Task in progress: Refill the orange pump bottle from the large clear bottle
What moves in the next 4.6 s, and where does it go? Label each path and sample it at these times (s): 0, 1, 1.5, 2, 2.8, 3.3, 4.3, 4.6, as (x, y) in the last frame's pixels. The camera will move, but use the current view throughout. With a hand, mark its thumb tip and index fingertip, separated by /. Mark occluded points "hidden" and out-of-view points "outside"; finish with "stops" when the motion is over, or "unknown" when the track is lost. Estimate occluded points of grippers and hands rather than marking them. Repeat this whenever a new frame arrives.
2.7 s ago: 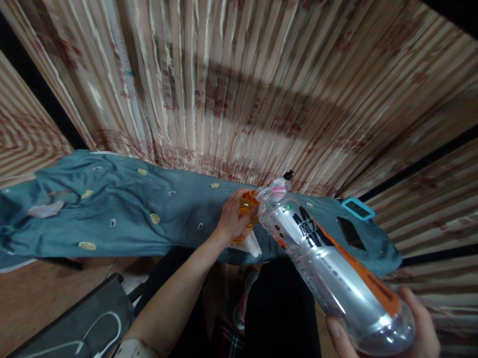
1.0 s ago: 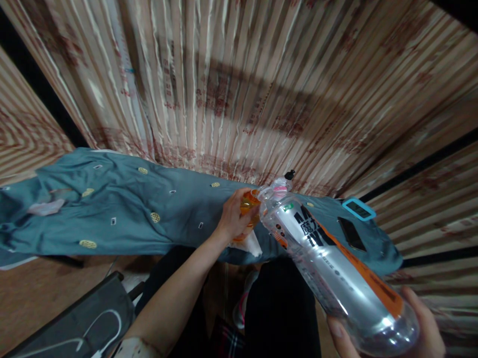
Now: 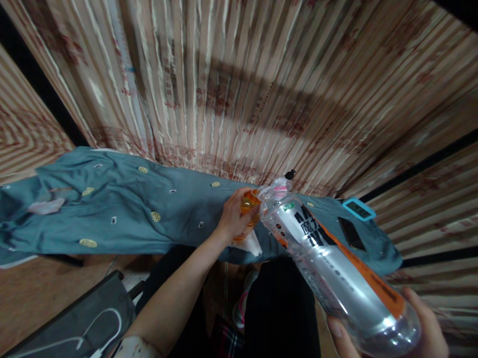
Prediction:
left hand: (260, 205)/(254, 193) (260, 205)/(254, 193) (260, 205)/(254, 193) (257, 200)/(255, 194) (249, 196)/(255, 193) stops
right hand: (319, 311)/(410, 290) (318, 313)/(402, 289) (318, 309)/(401, 287) (317, 307)/(407, 290) (317, 310)/(411, 295) (320, 313)/(415, 298) (317, 310)/(411, 299) (314, 310)/(407, 296)

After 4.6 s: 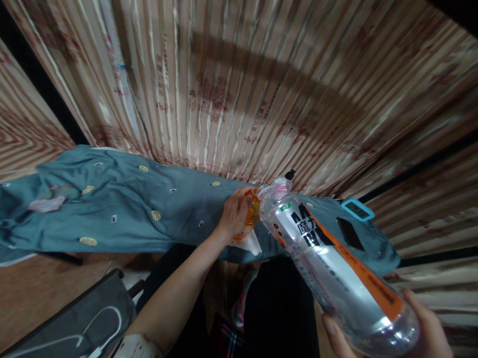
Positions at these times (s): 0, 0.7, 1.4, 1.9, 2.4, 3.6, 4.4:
left hand: (250, 194)/(256, 191) (250, 194)/(256, 192) (250, 195)/(256, 192) (250, 195)/(257, 192) (250, 194)/(256, 191) (257, 198)/(256, 190) (258, 199)/(256, 190)
right hand: (313, 307)/(404, 293) (315, 307)/(398, 289) (316, 308)/(398, 290) (315, 309)/(402, 291) (313, 307)/(403, 291) (318, 306)/(416, 297) (317, 309)/(418, 298)

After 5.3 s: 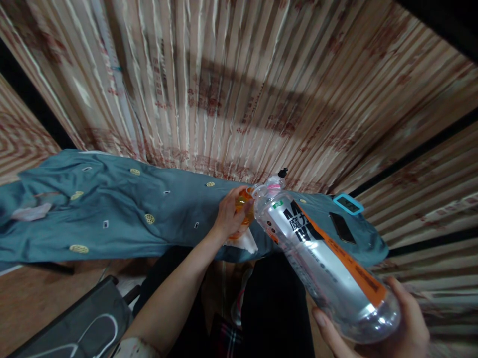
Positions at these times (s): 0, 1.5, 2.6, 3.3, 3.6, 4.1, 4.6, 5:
left hand: (252, 199)/(249, 190) (244, 196)/(249, 191) stops

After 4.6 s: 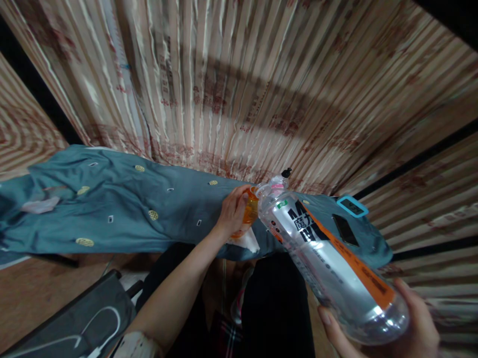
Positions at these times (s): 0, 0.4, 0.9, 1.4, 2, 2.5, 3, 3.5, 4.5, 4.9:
right hand: (312, 301)/(406, 286) (315, 299)/(406, 285) (315, 301)/(408, 286) (312, 299)/(405, 283) (311, 299)/(402, 282) (311, 298)/(403, 281) (313, 298)/(407, 283) (313, 296)/(403, 280) (312, 297)/(407, 282) (313, 300)/(402, 277)

